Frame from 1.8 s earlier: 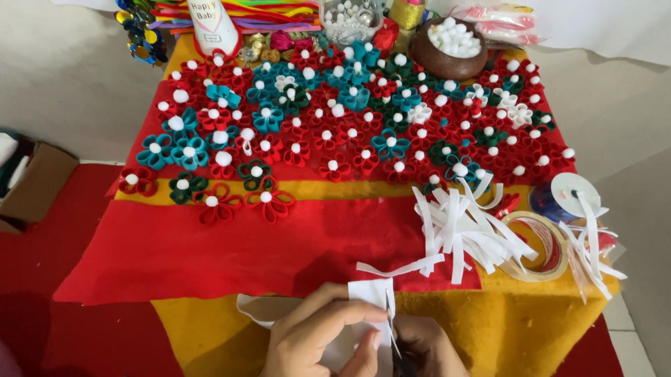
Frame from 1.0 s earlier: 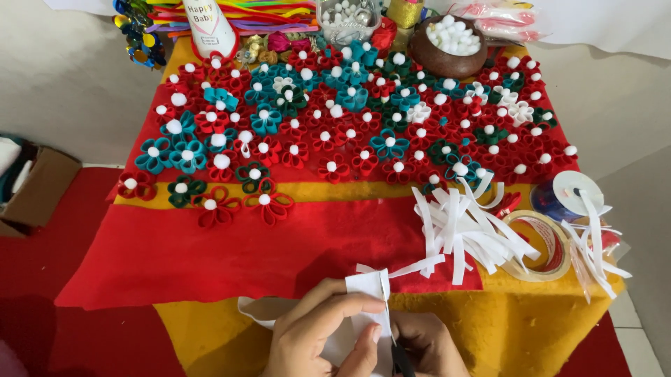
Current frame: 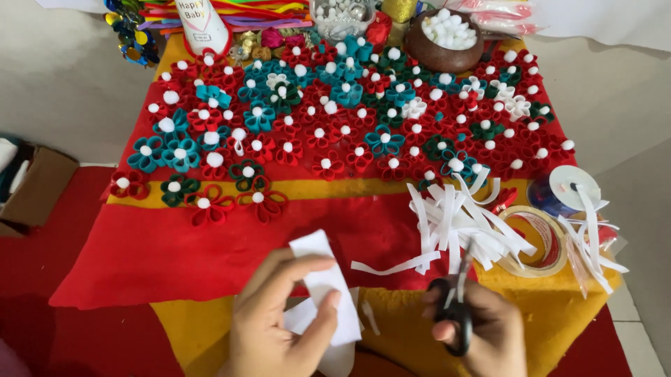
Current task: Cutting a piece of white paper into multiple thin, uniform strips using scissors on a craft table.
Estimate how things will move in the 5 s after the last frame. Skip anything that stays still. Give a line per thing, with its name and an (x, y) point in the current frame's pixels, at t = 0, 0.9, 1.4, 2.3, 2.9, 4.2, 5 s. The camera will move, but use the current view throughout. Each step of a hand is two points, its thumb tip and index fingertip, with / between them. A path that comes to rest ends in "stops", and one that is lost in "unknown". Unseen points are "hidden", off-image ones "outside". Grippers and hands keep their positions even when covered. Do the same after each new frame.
black-handled scissors: (457, 298) (383, 292) (387, 346) (378, 340) (373, 343) (372, 336) (380, 338)
wide white paper piece: (327, 286) (289, 268) (300, 258) (333, 273) (330, 275) (328, 270) (345, 285)
left hand: (333, 290)/(332, 264) (311, 291)/(293, 243) (308, 286)/(305, 234) (351, 323)/(317, 239) (352, 316)/(314, 238) (354, 308)/(309, 231) (364, 329)/(335, 246)
right hand: (437, 333)/(429, 298) (410, 293)/(401, 282) (397, 356)/(397, 337) outside/(354, 356) outside/(366, 369) (359, 365)/(371, 367) (352, 358)/(384, 373)

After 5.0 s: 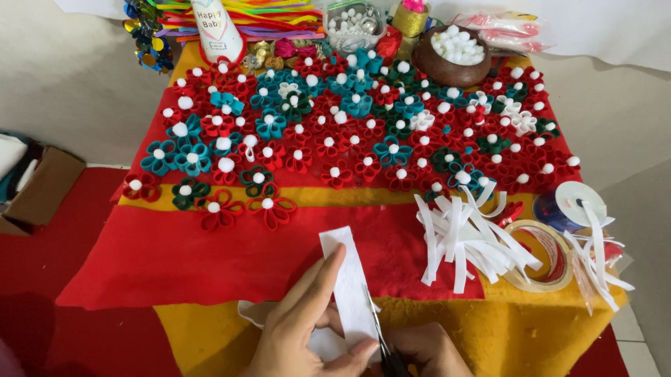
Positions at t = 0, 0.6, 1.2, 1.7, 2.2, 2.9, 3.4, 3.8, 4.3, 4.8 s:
black-handled scissors: (384, 347) (384, 350) (387, 339) (384, 344) (388, 335) (389, 332) (395, 337) (392, 331) stops
wide white paper piece: (351, 291) (350, 293) (347, 295) (357, 305) (367, 306) (365, 306) (372, 310) (370, 310) (373, 311) (376, 312)
left hand: (368, 337)/(343, 253) (372, 344)/(337, 254) (373, 345)/(335, 257) (379, 357)/(353, 264) (388, 360)/(364, 268) (382, 357)/(361, 266) (394, 363)/(368, 269) (398, 363)/(370, 269) (394, 363)/(370, 269) (410, 366)/(373, 269)
right hand: (356, 365)/outside (358, 357)/outside (360, 360)/outside (358, 364)/(345, 351) (375, 363)/(373, 352) (369, 363)/(379, 365) (371, 360)/(388, 367) (387, 360)/(386, 360) (379, 361)/(372, 357) (401, 359)/(373, 357)

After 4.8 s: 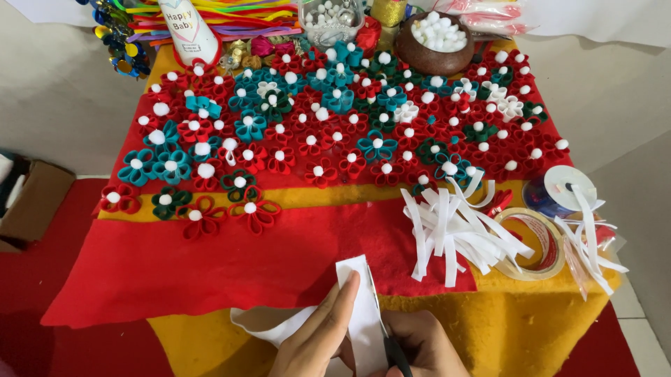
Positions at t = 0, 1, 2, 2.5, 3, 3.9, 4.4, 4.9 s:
black-handled scissors: (386, 335) (393, 327) (425, 288) (345, 285) (366, 328) (365, 335) stops
wide white paper piece: (365, 317) (375, 323) (319, 263) (281, 237) (296, 251) (315, 263) (315, 263) (322, 269)
left hand: (402, 371)/(360, 273) (362, 365)/(372, 285) (337, 306)/(307, 229) (298, 262)/(263, 203) (327, 293)/(265, 215) (351, 316)/(284, 220) (349, 316)/(284, 220) (352, 322)/(292, 224)
right hand: (389, 368)/(365, 363) (406, 366)/(365, 361) (392, 302)/(406, 271) (369, 297)/(359, 283) (363, 367)/(368, 354) (365, 371)/(366, 369) (370, 364)/(372, 369) (377, 371)/(372, 368)

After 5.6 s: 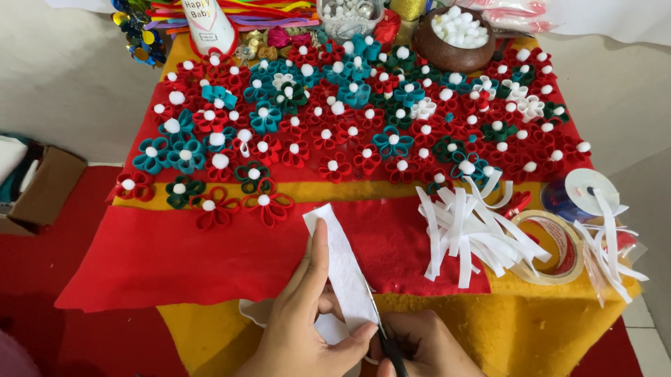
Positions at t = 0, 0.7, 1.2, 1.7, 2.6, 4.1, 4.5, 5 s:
black-handled scissors: (382, 332) (383, 329) (389, 334) (389, 321) (390, 320) (395, 322) (397, 317) (397, 306)
wide white paper piece: (345, 268) (344, 270) (357, 282) (356, 281) (366, 296) (374, 303) (376, 306) (380, 308)
left hand: (368, 325)/(318, 221) (361, 332)/(320, 224) (376, 347)/(337, 238) (374, 348)/(336, 236) (382, 362)/(351, 248) (398, 361)/(361, 253) (384, 350)/(365, 257) (366, 350)/(371, 261)
right hand: (378, 358)/(389, 362) (383, 359)/(385, 360) (384, 362)/(343, 344) (394, 355)/(345, 342) (390, 353)/(344, 342) (399, 352)/(355, 345) (400, 347)/(360, 336) (399, 336)/(380, 331)

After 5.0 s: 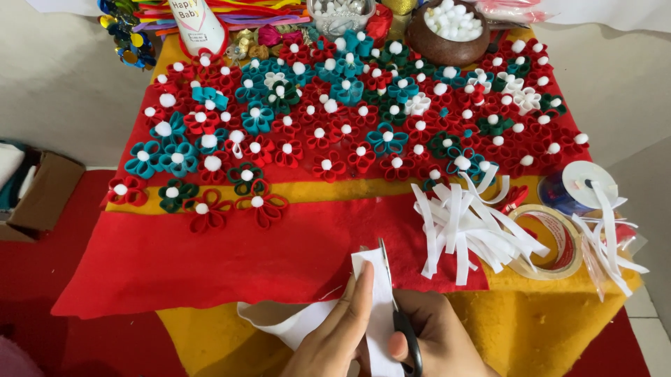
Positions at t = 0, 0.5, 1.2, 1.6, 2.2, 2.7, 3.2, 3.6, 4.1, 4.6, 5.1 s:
black-handled scissors: (396, 309) (425, 298) (430, 312) (414, 272) (362, 235) (373, 252) stops
wide white paper piece: (379, 312) (356, 296) (282, 263) (281, 243) (276, 244) (275, 244) (275, 244) (273, 245) (277, 247) stops
left hand: (366, 355)/(369, 264) (383, 367)/(349, 251) (297, 287)/(277, 229) (294, 252)/(281, 212) (292, 255)/(277, 213) (292, 256)/(276, 212) (291, 256)/(274, 211) (290, 257)/(273, 212) (292, 259)/(280, 212) stops
right hand: (398, 342)/(380, 334) (388, 324)/(419, 287) (433, 333)/(440, 314) (391, 274)/(415, 250) (383, 251)/(376, 220) (354, 298)/(335, 292) (387, 355)/(378, 344) (390, 308)/(387, 317) (369, 284)/(360, 282) (341, 309)/(336, 305) (345, 323)/(346, 315)

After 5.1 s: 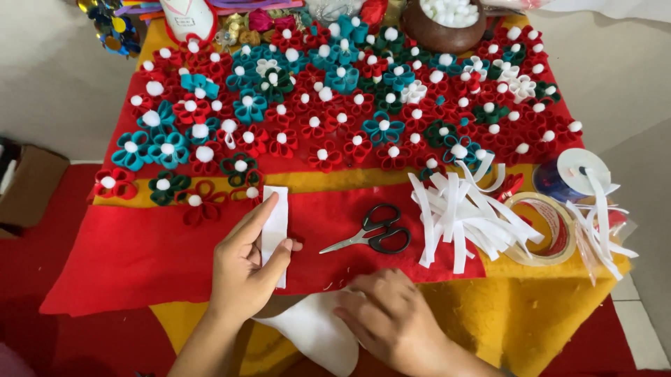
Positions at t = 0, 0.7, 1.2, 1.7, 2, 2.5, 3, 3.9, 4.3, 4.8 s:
wide white paper piece: (275, 235) (275, 236) (273, 236) (274, 234) (275, 234) (276, 237) (276, 241) (280, 240) (302, 238) (300, 234)
left hand: (286, 244)/(274, 198) (286, 244)/(274, 199) (286, 243)/(273, 199) (287, 242)/(274, 197) (288, 241)/(276, 195) (287, 239)/(282, 196) (281, 244)/(285, 201) (290, 244)/(290, 204) (319, 261)/(313, 206) (319, 258)/(308, 200)
right hand: (341, 308)/(342, 301) (352, 275)/(352, 268) (348, 274)/(337, 272) (395, 338)/(375, 328) (347, 292)/(328, 284) (381, 324)/(367, 306) (401, 278)/(400, 280) (451, 302)/(454, 304) (474, 300)/(487, 266) (509, 314)/(485, 274)

